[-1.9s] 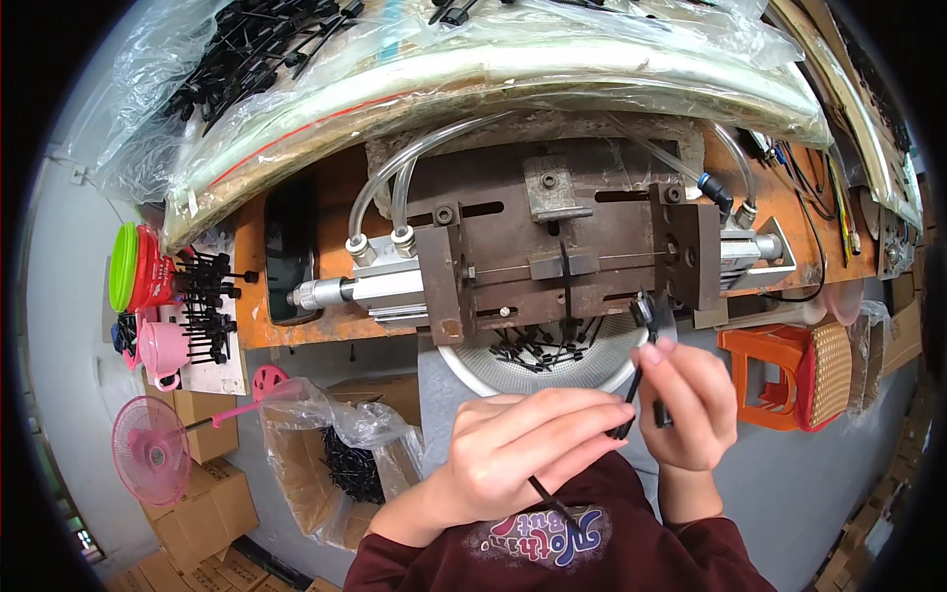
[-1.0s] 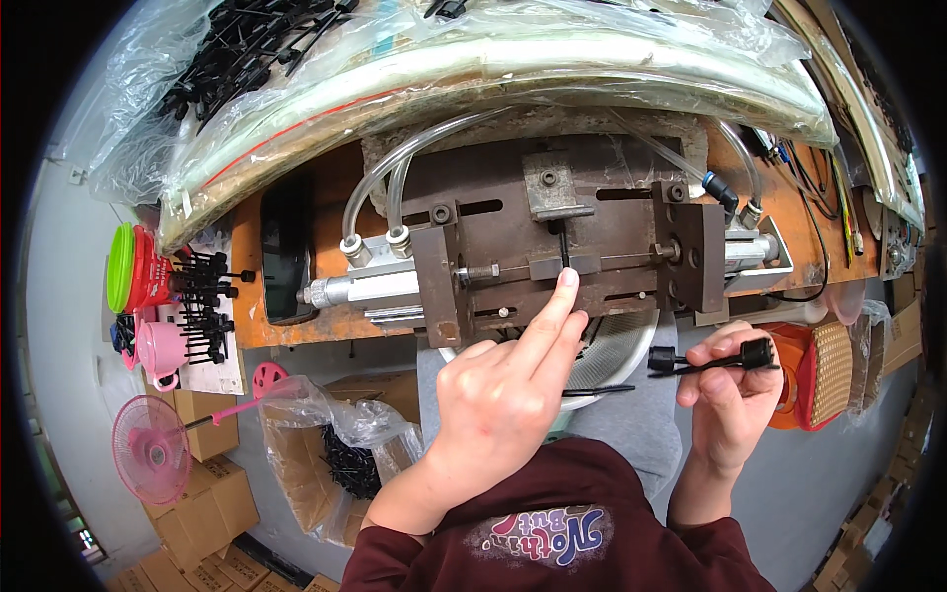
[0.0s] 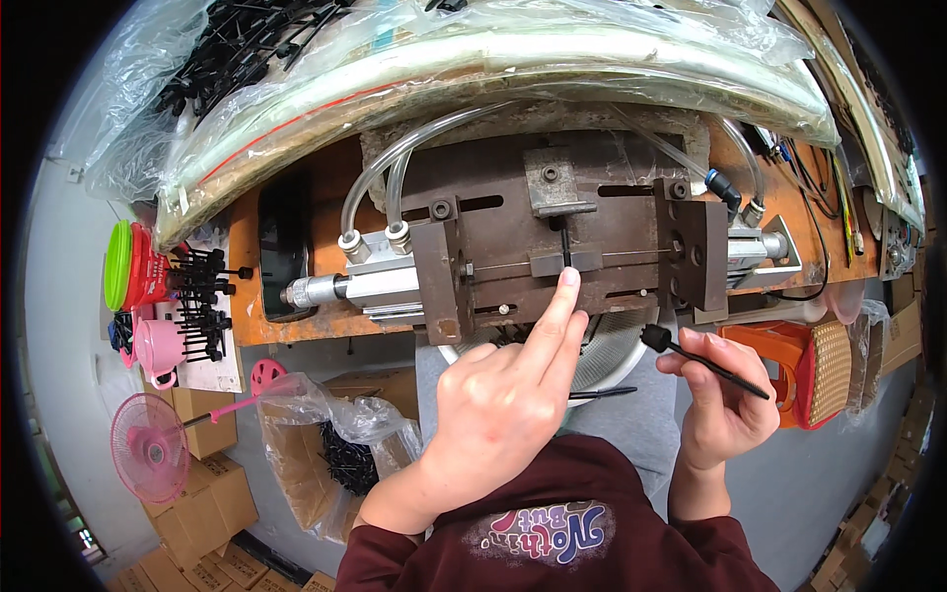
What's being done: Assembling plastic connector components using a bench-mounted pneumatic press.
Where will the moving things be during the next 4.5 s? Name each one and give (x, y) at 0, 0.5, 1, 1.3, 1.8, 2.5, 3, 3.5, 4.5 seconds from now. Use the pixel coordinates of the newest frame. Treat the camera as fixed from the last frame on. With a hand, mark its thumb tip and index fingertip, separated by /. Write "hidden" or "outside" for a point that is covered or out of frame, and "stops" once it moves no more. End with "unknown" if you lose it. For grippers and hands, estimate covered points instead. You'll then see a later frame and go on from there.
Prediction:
black plastic connector stem: (599, 394) (595, 390) (575, 487) (552, 519) (554, 537) (552, 539) (550, 536) (565, 493) (592, 394)
black plastic connector stem: (565, 246) (565, 247) (569, 280) hidden hidden hidden hidden hidden hidden
black plastic connector stem: (704, 363) (680, 358) (656, 352) (644, 377) (649, 389) (647, 389) (641, 398) (598, 321) (568, 281)
left hand: (546, 356)/(568, 324) (552, 353)/(566, 323) (606, 448)/(624, 417) (599, 467)/(618, 440) (585, 471)/(607, 448) (586, 472)/(601, 452) (582, 470)/(599, 447) (583, 411)/(588, 386) (574, 424)/(577, 386)
right hand: (670, 365)/(699, 338) (663, 362)/(676, 365) (636, 363)/(638, 367) (664, 330)/(636, 327) unknown

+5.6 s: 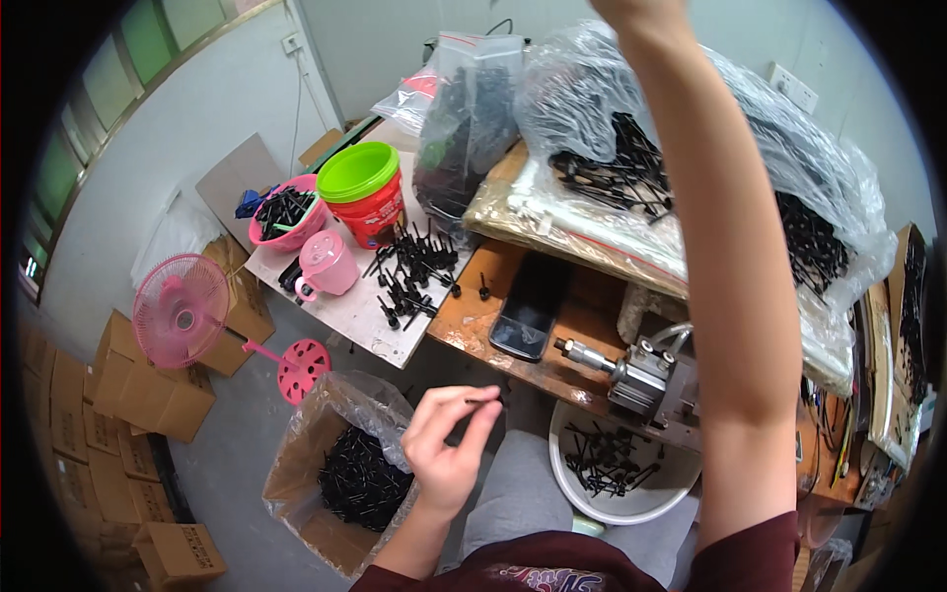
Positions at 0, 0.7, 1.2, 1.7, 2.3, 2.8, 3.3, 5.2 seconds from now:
bunch of black connector stems: hidden hidden (771, 254) (762, 265) (766, 258) (817, 231) (741, 438) (724, 487)
left hand: (495, 401)/(492, 393) (462, 306)/(451, 298) (569, 420)/(578, 383) (584, 452)/(590, 436) (590, 465)/(600, 444) (629, 474)/(648, 455) (673, 492)/(706, 474) (705, 448)/(731, 435)
right hand: outside (738, 406)/(741, 389) (785, 267)/(796, 244) (764, 285)/(762, 251) (764, 278)/(767, 264) (811, 219)/(801, 227) (730, 438)/(718, 437) (700, 501)/(694, 494)

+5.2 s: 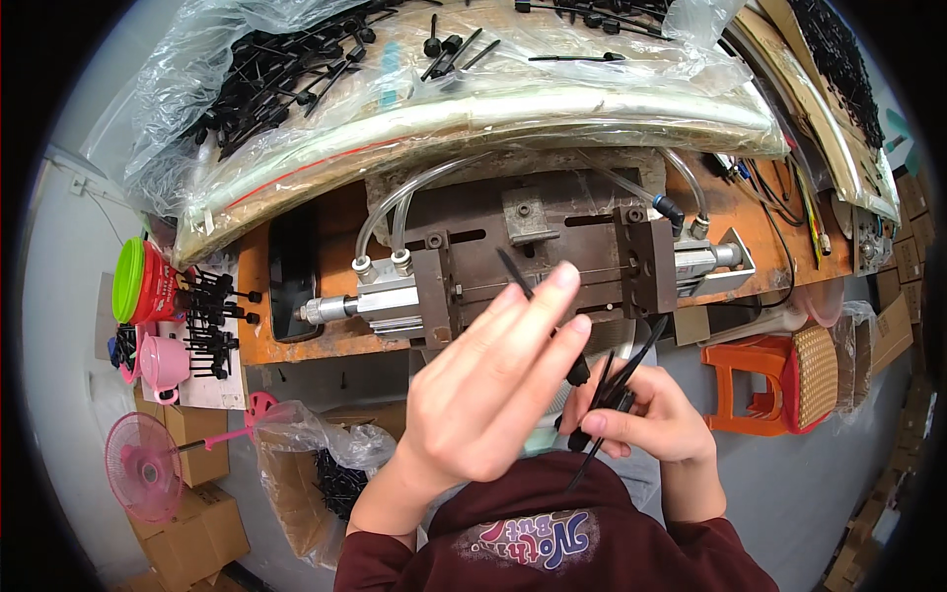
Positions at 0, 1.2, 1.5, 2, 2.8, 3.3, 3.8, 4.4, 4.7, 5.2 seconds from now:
bunch of black connector stems: (614, 395) (634, 376) (633, 374) (630, 375) (614, 367) (629, 374) (632, 372) (625, 365) (628, 371) (618, 389)
black plastic connector stem: (539, 311) (538, 271) (538, 271) (539, 271) hidden hidden hidden hidden hidden hidden
black plastic connector stem: hidden hidden hidden hidden (602, 362) (539, 275) (539, 271) hidden hidden hidden
black plastic connector stem: hidden hidden hidden hidden hidden (609, 369) (609, 379) (554, 320) (537, 274) (537, 270)
left hand: (545, 352)/(572, 319) (544, 357)/(549, 329) (544, 356)/(549, 330) (543, 356)/(547, 330) (575, 437)/(594, 410) (540, 363)/(546, 338) (543, 357)/(549, 331) (548, 408)/(562, 369) (541, 363)/(545, 336) (541, 362)/(545, 335)
right hand: (586, 423)/(579, 411) (622, 390)/(616, 388) (624, 384)/(617, 384) (621, 387)/(617, 384) (603, 377)/(591, 373) (617, 372)/(608, 361) (627, 372)/(622, 374) (618, 358)/(593, 344) (618, 373)/(593, 358) (606, 397)/(593, 392)

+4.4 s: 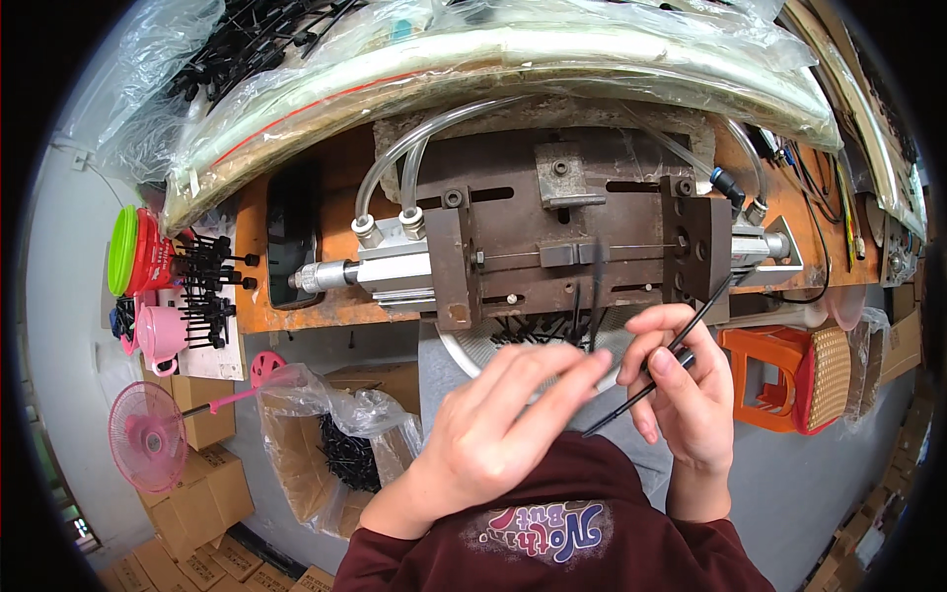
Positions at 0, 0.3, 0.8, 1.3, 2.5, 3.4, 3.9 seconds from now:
bunch of black connector stems: (669, 363) (671, 369) (657, 388) (638, 410) (636, 333) (578, 237) (574, 233)
black plastic connector stem: (595, 303) (574, 244) (575, 240) (573, 287) hidden hidden hidden
black plastic connector stem: hidden hidden hidden (611, 340) (577, 239) hidden hidden
left hand: (575, 400)/(597, 359) (570, 346)/(577, 316) (570, 345)/(577, 315) (602, 414)/(619, 380) (570, 339)/(580, 309) (581, 461)/(579, 443) unknown
right hand: (659, 351)/(632, 331) (657, 368)/(629, 347) (641, 394)/(626, 384) (619, 406)/(611, 389) (618, 387)/(627, 369) (587, 333)/(588, 318) (583, 330)/(586, 314)

